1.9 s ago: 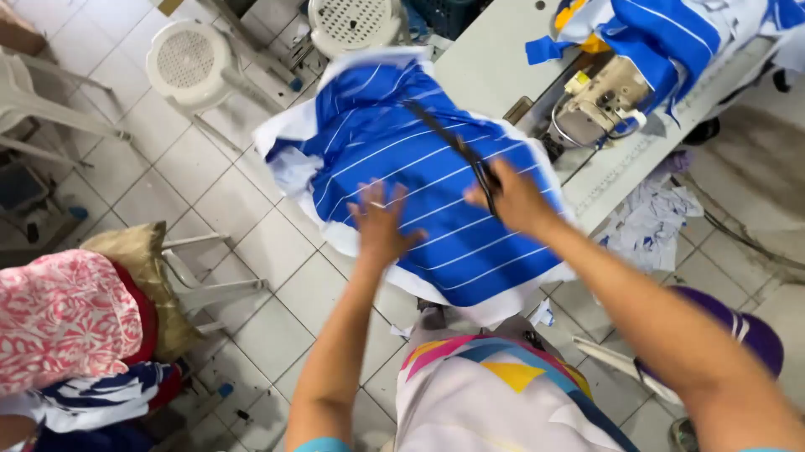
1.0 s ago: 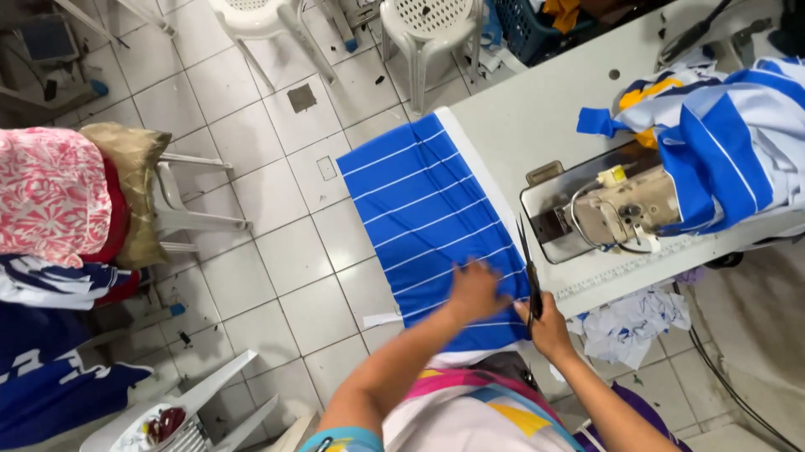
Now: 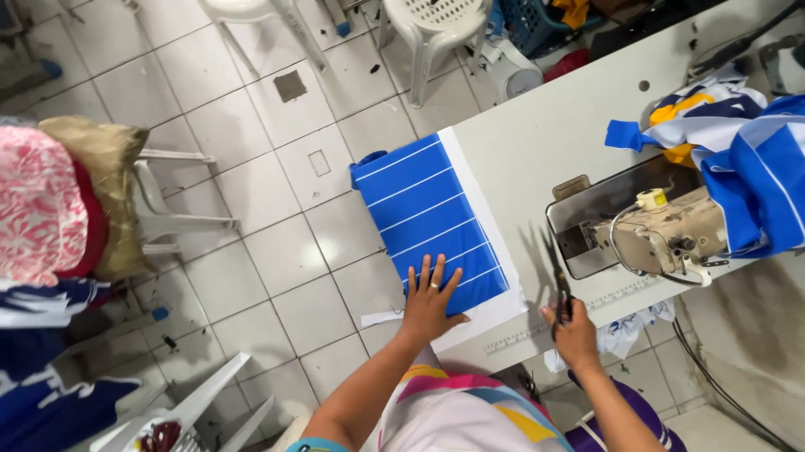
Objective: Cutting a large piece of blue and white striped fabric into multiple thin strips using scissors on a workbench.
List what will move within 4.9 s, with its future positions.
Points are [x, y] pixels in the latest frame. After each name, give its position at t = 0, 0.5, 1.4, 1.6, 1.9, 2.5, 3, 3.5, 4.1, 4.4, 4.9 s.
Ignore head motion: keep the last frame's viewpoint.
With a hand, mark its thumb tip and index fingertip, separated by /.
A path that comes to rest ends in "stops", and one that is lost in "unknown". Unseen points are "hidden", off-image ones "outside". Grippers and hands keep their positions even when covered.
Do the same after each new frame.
black scissors: [561, 284] [584, 376] [535, 309] [534, 306] [517, 284] [488, 243] [459, 202] [464, 200] [605, 314] [569, 308] [553, 296]
blue fabric panel with white pinstripes: [430, 223] [444, 247] [447, 255] [445, 252] [439, 252] [436, 246] [430, 245] [428, 241] [476, 267] [475, 272] [468, 268]
left hand: [467, 320]/[461, 269] [501, 334]/[486, 281] [507, 350]/[487, 294] [508, 353]/[487, 296] [506, 354]/[489, 295] [499, 347]/[487, 292] [494, 342]/[484, 289] [474, 308]/[475, 298] [531, 330]/[520, 292] [525, 349]/[497, 296] [524, 360]/[495, 306]
right hand: [543, 308]/[553, 309] [599, 402]/[602, 415] [531, 353]/[555, 351] [519, 349]/[540, 345] [505, 329]/[530, 319] [477, 284]/[501, 281] [447, 241]/[473, 238] [461, 235]/[483, 236] [607, 341]/[632, 346] [561, 342]/[582, 337] [543, 331]/[568, 333]

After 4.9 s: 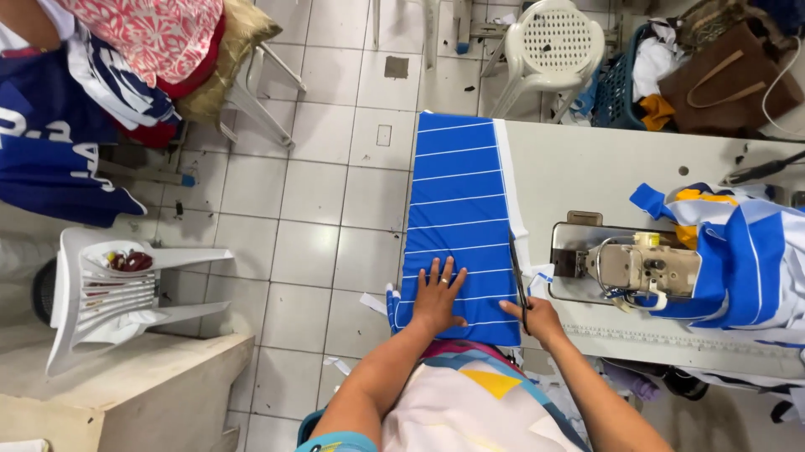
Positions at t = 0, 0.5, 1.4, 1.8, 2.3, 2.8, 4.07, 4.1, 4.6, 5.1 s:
black scissors: [518, 279] [507, 226] [497, 184] [491, 149] [518, 234] [551, 343] [492, 316] [495, 314] [515, 308] [541, 282]
blue fabric panel with white pinstripes: [460, 226] [451, 218] [447, 217] [442, 217] [445, 216] [466, 234] [501, 227] [501, 227] [523, 227] [526, 214]
left hand: [465, 327]/[465, 270] [459, 302]/[462, 260] [448, 307]/[464, 260] [452, 300]/[465, 258] [453, 305]/[458, 252] [516, 250]/[507, 206] [481, 210]/[474, 157] [486, 207]/[479, 155] [493, 190]/[493, 141] [503, 160]/[488, 113]
right hand: [494, 303]/[514, 317] [476, 245]/[500, 262] [474, 204]/[495, 219] [470, 169]/[489, 180] [510, 265]/[520, 265] [526, 359]/[536, 350] [492, 339]/[517, 323] [495, 339]/[519, 322] [510, 332]/[535, 319] [549, 309]/[567, 300]

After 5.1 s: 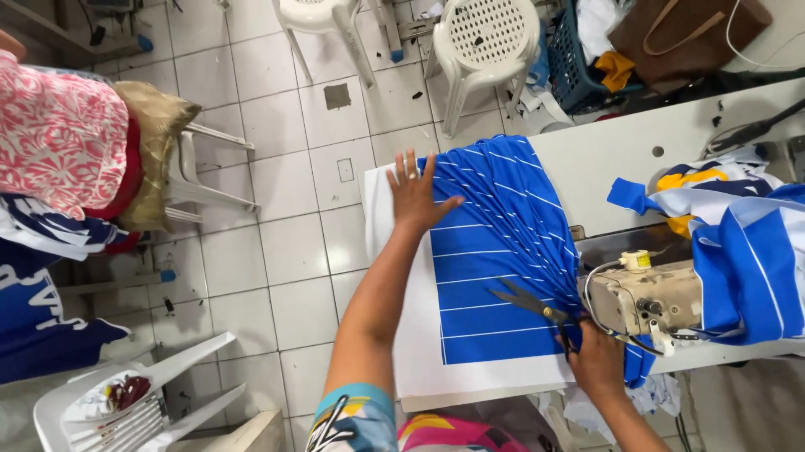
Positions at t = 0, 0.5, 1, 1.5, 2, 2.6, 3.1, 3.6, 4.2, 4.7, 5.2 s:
black scissors: [545, 310] [550, 327] [519, 397] outside [449, 423] [438, 360] [429, 290] [422, 249] [519, 287] [603, 401] [515, 384]
blue fabric panel with white pinstripes: [503, 257] [501, 261] [504, 274] [507, 284] [503, 281] [496, 275] [498, 261] [487, 259] [513, 261] [522, 284] [517, 288]
wide white fabric offcut: [405, 295] [404, 291] [398, 275] [396, 276] [398, 280] [396, 281] [399, 273] [393, 268] [406, 276] [428, 296] [421, 289]
left hand: [463, 199]/[432, 154] [446, 252]/[416, 196] [417, 363]/[413, 334] [426, 392]/[425, 385] [424, 415]/[429, 387] [416, 422]/[426, 395] [403, 396]/[424, 382] [403, 392]/[420, 376] [404, 323]/[405, 312] [479, 411]/[479, 385] [449, 403]/[454, 366]
right hand: [560, 339]/[577, 325] [565, 371]/[581, 345] [507, 437]/[521, 430] outside [428, 446]/outside [420, 383]/[439, 396] [412, 314]/[432, 328] [403, 265]/[419, 277] [541, 322]/[546, 308] outside/[636, 423] [523, 411]/[534, 424]

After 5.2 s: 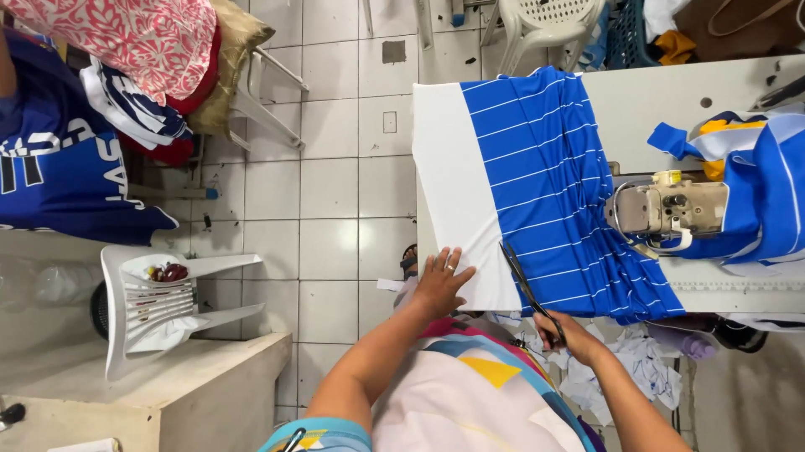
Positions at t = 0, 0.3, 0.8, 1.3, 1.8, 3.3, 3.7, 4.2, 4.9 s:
black scissors: [528, 293] [540, 310] [512, 270] [494, 205] [478, 160] [680, 364] [690, 352] [530, 253] [562, 241]
blue fabric panel with white pinstripes: [547, 201] [554, 201] [549, 199] [545, 188] [531, 175] [543, 202] [546, 208] [434, 200] [510, 181]
wide white fabric offcut: [457, 195] [460, 198] [453, 192] [454, 191] [449, 183] [565, 338] [624, 379] hidden hidden
left hand: [464, 301]/[474, 270] [464, 301]/[473, 270] [460, 304]/[470, 271] [449, 293]/[466, 268] [441, 270]/[460, 264] [653, 412]/[658, 413] [512, 294]/[515, 265] [445, 143]/[421, 115] [572, 248]/[585, 227]
right hand: [532, 314]/[540, 331] [543, 331]/[552, 351] [495, 294]/[514, 309] [482, 221]/[498, 240] [470, 187]/[482, 194] [658, 373]/[667, 366] [658, 390]/[658, 383] [530, 289]/[525, 272] [537, 269]/[547, 257]

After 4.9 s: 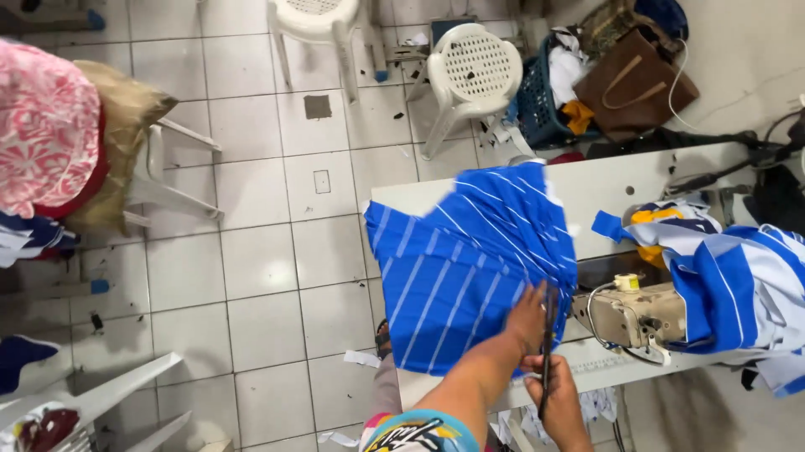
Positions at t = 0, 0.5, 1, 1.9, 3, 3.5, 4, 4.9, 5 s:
black scissors: [547, 345] [515, 333] [524, 317] [518, 281] [539, 350] [559, 358] [537, 374] [438, 451] [435, 448]
blue fabric panel with white pinstripes: [472, 264] [497, 272] [497, 243] [470, 261] [491, 269] [503, 267] [503, 267] [508, 285] [509, 284]
left hand: [546, 336]/[552, 310] [495, 291]/[474, 243] [511, 199]/[494, 161] [465, 361]/[437, 349] [429, 260]/[405, 219] [429, 371]/[425, 329] [414, 399]/[408, 361] outside/[413, 424] outside/[412, 426]
right hand: [529, 378]/[535, 363] [517, 373]/[530, 350] [535, 355]/[548, 330] [526, 323]/[536, 304] [549, 391]/[563, 364] [563, 388]/[575, 380] [550, 413]/[563, 394] outside outside

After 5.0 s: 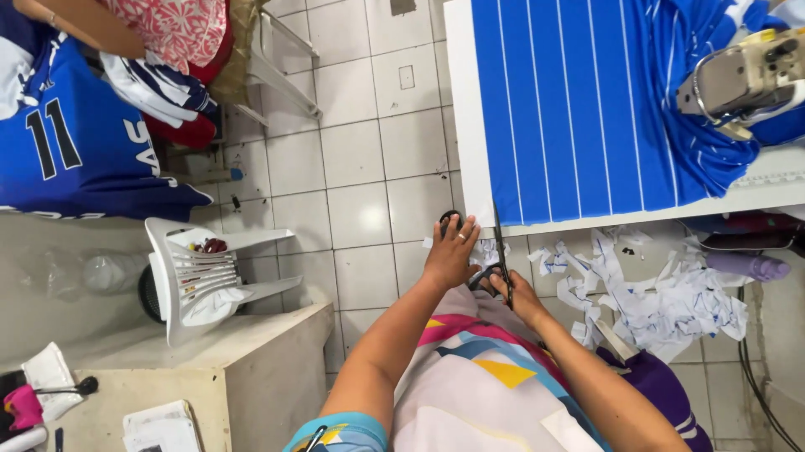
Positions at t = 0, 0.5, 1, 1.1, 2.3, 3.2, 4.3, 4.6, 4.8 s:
black scissors: [499, 247] [496, 224] [494, 193] [494, 182] [484, 93] [536, 257] [518, 182] [515, 154] [512, 146]
blue fabric panel with white pinstripes: [597, 107] [594, 103] [603, 90] [603, 89] [605, 99] [596, 103] [603, 90] stops
left hand: [479, 269]/[477, 227] [475, 267]/[477, 227] [474, 259]/[479, 225] [473, 259]/[478, 224] [467, 233]/[478, 227] [490, 257]/[493, 222] [487, 257]/[496, 225] [488, 251]/[493, 229] [482, 247]/[492, 226]
right hand: [486, 272]/[496, 286] [480, 246]/[491, 263] [476, 214]/[494, 230] [475, 202]/[493, 221] [465, 117]/[486, 133] [525, 278]/[528, 291] [501, 203]/[516, 224] [499, 174]/[512, 200] [494, 172]/[513, 188]

